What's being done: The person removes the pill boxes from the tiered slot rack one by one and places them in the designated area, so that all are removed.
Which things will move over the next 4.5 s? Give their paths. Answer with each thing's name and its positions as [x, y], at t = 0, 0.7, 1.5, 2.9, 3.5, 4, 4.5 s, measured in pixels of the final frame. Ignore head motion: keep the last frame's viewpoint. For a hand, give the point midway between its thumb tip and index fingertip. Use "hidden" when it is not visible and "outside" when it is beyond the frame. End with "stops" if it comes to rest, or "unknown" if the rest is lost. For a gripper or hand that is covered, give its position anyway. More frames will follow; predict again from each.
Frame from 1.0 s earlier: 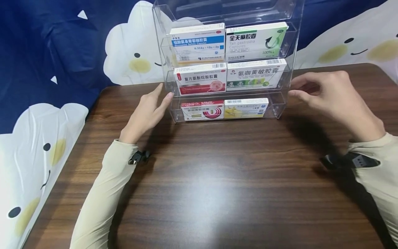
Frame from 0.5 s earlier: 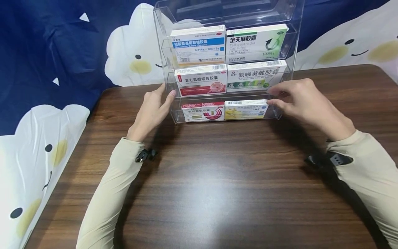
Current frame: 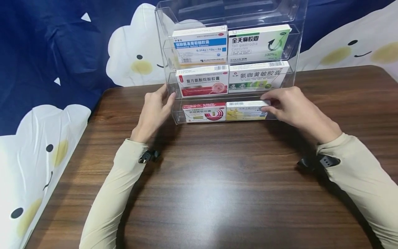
yellow and white pill box: [248, 111] [248, 111] [251, 105] [250, 130] stops
right hand: [265, 105] [267, 105] [270, 102] [271, 122] [269, 121] [260, 136] [259, 134]

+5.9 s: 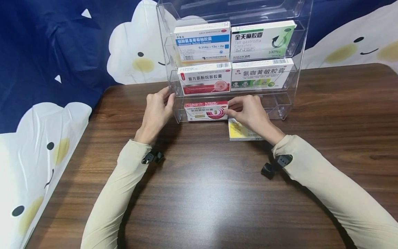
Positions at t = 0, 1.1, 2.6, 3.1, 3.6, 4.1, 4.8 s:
white pill box with magenta rings: [206, 111] [210, 105] [207, 125] [203, 131] [203, 131] [205, 130] [207, 129]
right hand: [230, 109] [234, 101] [228, 121] [219, 134] [214, 140] [218, 138] [221, 139]

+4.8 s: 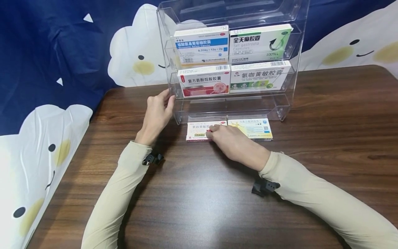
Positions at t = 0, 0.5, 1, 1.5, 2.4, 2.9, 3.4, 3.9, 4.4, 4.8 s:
white pill box with green cartoon strip: [259, 77] [259, 77] [259, 77] [260, 77] [259, 75] [263, 67] [273, 74] [267, 106] [261, 133] [259, 146]
right hand: [221, 140] [223, 135] [272, 80] [292, 63] [290, 66] [295, 56] [308, 65] [298, 98] [289, 122] [283, 135]

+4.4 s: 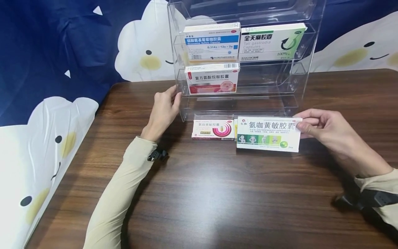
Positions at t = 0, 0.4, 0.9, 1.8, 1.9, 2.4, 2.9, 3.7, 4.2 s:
white pill box with green cartoon strip: [269, 134] [266, 147] [266, 155] stops
right hand: [298, 124] [291, 137] [291, 148] [290, 147] [290, 146] [291, 146] [296, 126] [245, 77] [238, 77]

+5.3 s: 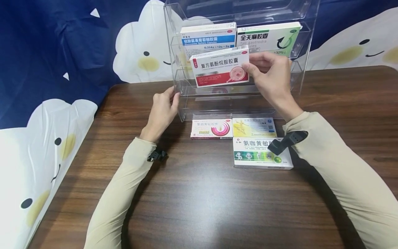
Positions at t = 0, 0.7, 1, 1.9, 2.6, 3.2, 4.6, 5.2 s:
red and white pill box: [220, 67] [224, 91] [218, 106] [205, 151] [203, 156] [207, 151] stops
right hand: [249, 61] [253, 86] [246, 102] [227, 136] [211, 163] [216, 158] [226, 140] [290, 50]

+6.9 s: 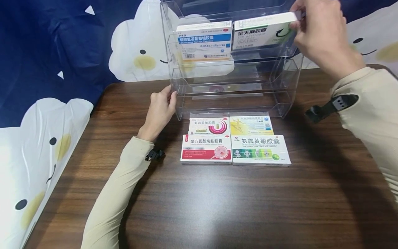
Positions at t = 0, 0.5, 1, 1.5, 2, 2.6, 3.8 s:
white and green pill box with curved arrow: [265, 32] [284, 27] [279, 70] [274, 107] [272, 135] [266, 176] [262, 183]
right hand: [300, 18] [330, 1] [318, 61] [309, 98] [305, 126] [296, 165] [268, 193]

